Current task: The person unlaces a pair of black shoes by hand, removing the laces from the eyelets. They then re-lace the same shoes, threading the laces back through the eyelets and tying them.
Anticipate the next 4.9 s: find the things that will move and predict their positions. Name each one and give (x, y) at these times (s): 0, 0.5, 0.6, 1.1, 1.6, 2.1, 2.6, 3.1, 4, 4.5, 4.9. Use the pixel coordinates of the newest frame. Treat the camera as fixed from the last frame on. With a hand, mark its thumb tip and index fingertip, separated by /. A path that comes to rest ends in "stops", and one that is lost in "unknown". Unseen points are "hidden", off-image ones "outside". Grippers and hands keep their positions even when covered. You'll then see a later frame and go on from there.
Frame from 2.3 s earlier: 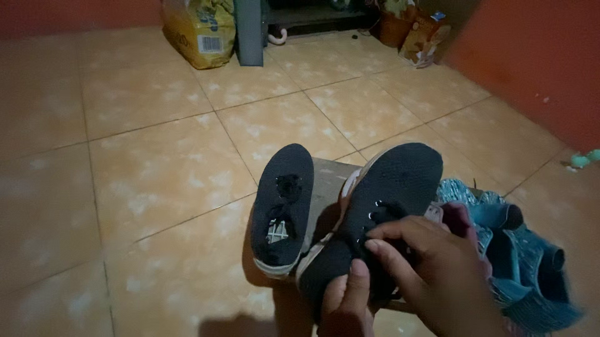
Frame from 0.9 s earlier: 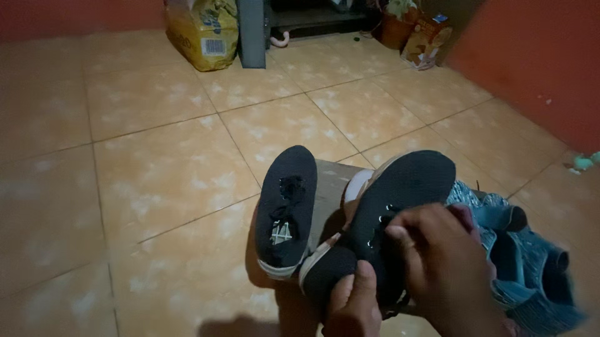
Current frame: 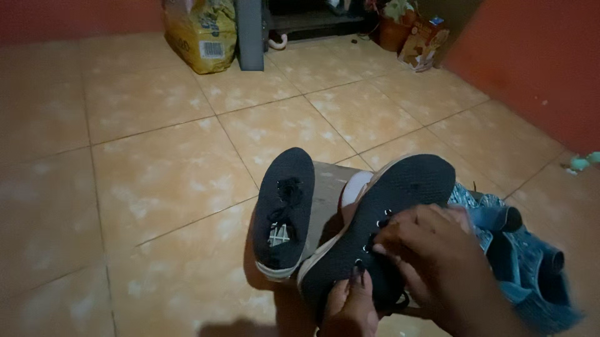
black sneaker: (375, 232) (376, 235) (374, 233) (363, 226) (355, 227) (354, 229) (351, 225) (348, 231) (350, 237) (348, 235) (346, 232)
black shoelace: (384, 234) (393, 231) (390, 231) (368, 231) (365, 229) (366, 229) (360, 226) (364, 233) (373, 240) (375, 236) (374, 241)
left hand: (363, 261)/(374, 280) (367, 262)/(378, 284) (368, 263)/(378, 285) (346, 257)/(358, 278) (339, 259)/(348, 270) (337, 260)/(347, 268) (334, 254)/(345, 260) (340, 253)/(339, 265) (352, 261)/(351, 267) (343, 255)/(342, 266) (340, 244)/(348, 245)
right hand: (385, 257)/(385, 247) (394, 233)/(403, 226) (397, 225)/(404, 226) (387, 244)/(384, 241) (363, 261)/(361, 243) (359, 246)/(356, 235) (357, 260)/(356, 245) (366, 261)/(362, 247) (369, 258)/(366, 240) (375, 247)/(375, 243) (441, 235)/(440, 236)

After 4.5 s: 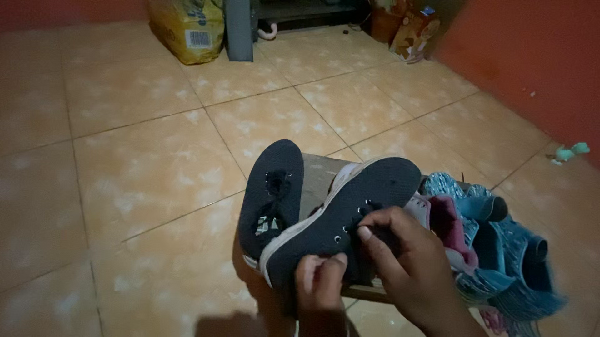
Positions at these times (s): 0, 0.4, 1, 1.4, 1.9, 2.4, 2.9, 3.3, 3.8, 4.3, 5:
black sneaker: (339, 227) (336, 224) (336, 223) (335, 213) (385, 220) (482, 179) (473, 191) (472, 194) (471, 193) (462, 196) (471, 202)
black shoelace: (366, 227) (365, 232) (351, 225) (337, 224) (388, 237) (489, 193) (516, 211) (489, 215) (475, 211) (474, 213) (487, 215)
left hand: (335, 247)/(333, 258) (330, 235)/(339, 237) (323, 248)/(326, 235) (327, 254)/(333, 242) (371, 258)/(373, 246) (477, 217)/(474, 191) (455, 223)/(462, 201) (454, 227)/(450, 202) (448, 227)/(449, 210) (443, 227)/(441, 207) (467, 246)/(467, 236)
right hand: (365, 238)/(365, 234) (431, 225)/(430, 226) (347, 261)/(371, 236) (332, 270)/(359, 236) (428, 281)/(434, 272) (509, 244)/(515, 210) (541, 245)/(545, 229) (524, 247)/(518, 245) (497, 260)/(503, 241) (521, 246)/(521, 242) (502, 248)/(501, 224)

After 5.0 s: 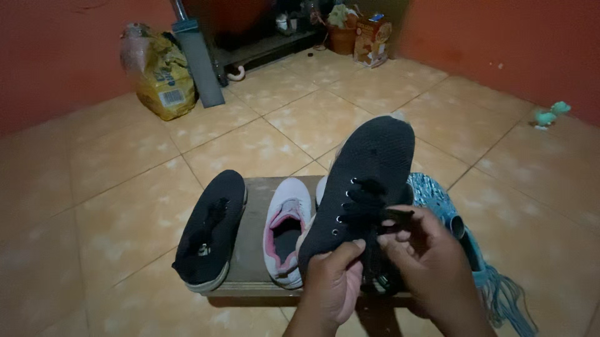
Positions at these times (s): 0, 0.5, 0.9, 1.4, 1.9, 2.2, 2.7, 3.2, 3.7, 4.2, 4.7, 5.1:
black sneaker: (361, 199) (351, 199) (348, 196) (350, 195) (346, 195) (349, 197) (356, 204) (354, 201) (346, 205) stops
black shoelace: (369, 209) (378, 213) (360, 209) (370, 212) (362, 209) (355, 213) (360, 218) (361, 214) (355, 214) (353, 214) (348, 209) (346, 214)
left hand: (358, 240)/(367, 230) (359, 239)/(364, 237) (360, 238)/(351, 207) (362, 241)/(358, 221) (359, 236)/(349, 207) (363, 242)/(351, 201) (359, 248)/(354, 210) (366, 242)/(359, 211) (363, 240)/(359, 232) (358, 241)/(350, 223) (316, 226)/(330, 220) (318, 234)/(332, 223)
right hand: (383, 237)/(385, 214) (470, 214)/(465, 209) (392, 248)/(388, 213) (421, 214)/(417, 215) (376, 237)/(381, 221) (372, 247)/(374, 236) (369, 247)/(375, 241) (382, 237)/(391, 231) (378, 235)/(380, 230) (374, 240)/(379, 235) (397, 251)/(403, 247) (383, 250)/(375, 229)

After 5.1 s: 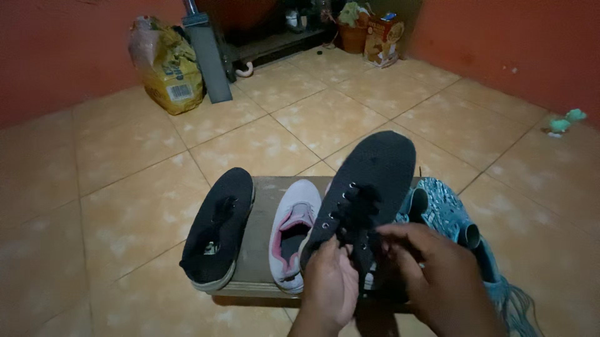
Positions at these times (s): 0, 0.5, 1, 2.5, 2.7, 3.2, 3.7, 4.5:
black sneaker: (361, 206) (372, 212) (371, 209) (381, 230) (390, 231) (362, 214) (353, 274) (363, 293)
black shoelace: (362, 215) (372, 222) (384, 219) (397, 239) (413, 237) (386, 225) (394, 315) outside
left hand: (332, 234)/(345, 224) (345, 246)/(352, 237) (341, 241)/(354, 230) (360, 270)/(363, 285) (371, 271)/(371, 291) (329, 240)/(342, 232) (331, 299)/(334, 272) (349, 327)/(379, 309)
right hand: (400, 254)/(392, 232) (384, 233)/(388, 223) (434, 219)/(434, 217) (416, 216)/(419, 217) (453, 218)/(450, 223) (406, 242)/(393, 222) (398, 319)/(402, 293) (416, 326)/(420, 298)

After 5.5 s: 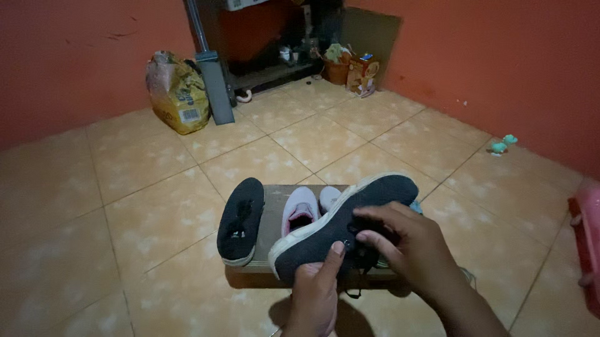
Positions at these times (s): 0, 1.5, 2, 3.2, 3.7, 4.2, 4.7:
black sneaker: (341, 228) (334, 237) (328, 238) (331, 251) (330, 249) (335, 244) (348, 233)
black shoelace: (361, 239) (355, 243) (350, 239) (356, 251) (338, 251) (350, 241) (355, 233)
left hand: (337, 244)/(352, 246) (337, 244)/(344, 265) (334, 240)/(337, 263) (322, 250)/(323, 241) (293, 254)/(301, 231) (323, 255)/(316, 238) (355, 269)/(323, 235)
right hand: (362, 239)/(358, 212) (359, 230)/(365, 224) (355, 242)/(355, 234) (379, 249)/(375, 250) (339, 273)/(346, 256) (373, 245)/(373, 245) (394, 235)/(391, 231)

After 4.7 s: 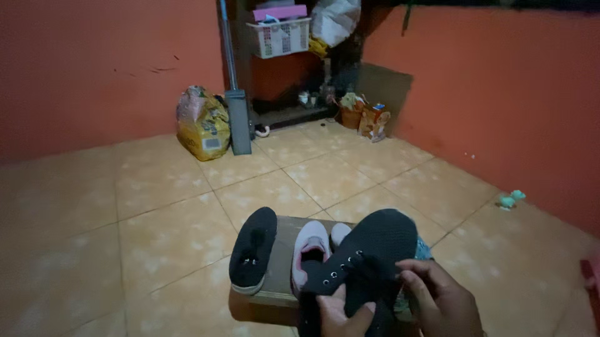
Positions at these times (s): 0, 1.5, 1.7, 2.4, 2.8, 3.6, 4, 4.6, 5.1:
black sneaker: (361, 270) (354, 268) (352, 268) (346, 280) (348, 281) (354, 278) (361, 282) (361, 285) (356, 284)
black shoelace: (369, 270) (373, 253) (364, 257) (371, 257) (370, 261) (368, 261) (375, 266) (373, 270) (367, 267)
left hand: (367, 306)/(336, 269) (364, 297)/(322, 264) (365, 300)/(321, 263) (354, 306)/(317, 274) (358, 311)/(321, 277) (356, 308)/(320, 270) (362, 321)/(325, 277) (359, 326)/(319, 283) (356, 321)/(320, 282)
right hand: (407, 275)/(404, 271) (401, 268)/(403, 265) (376, 287)/(385, 285) (389, 275)/(394, 274) (382, 285)/(391, 289) (372, 320)/(374, 298) (381, 329)/(386, 312) (381, 330)/(382, 310) (382, 313)/(385, 308)

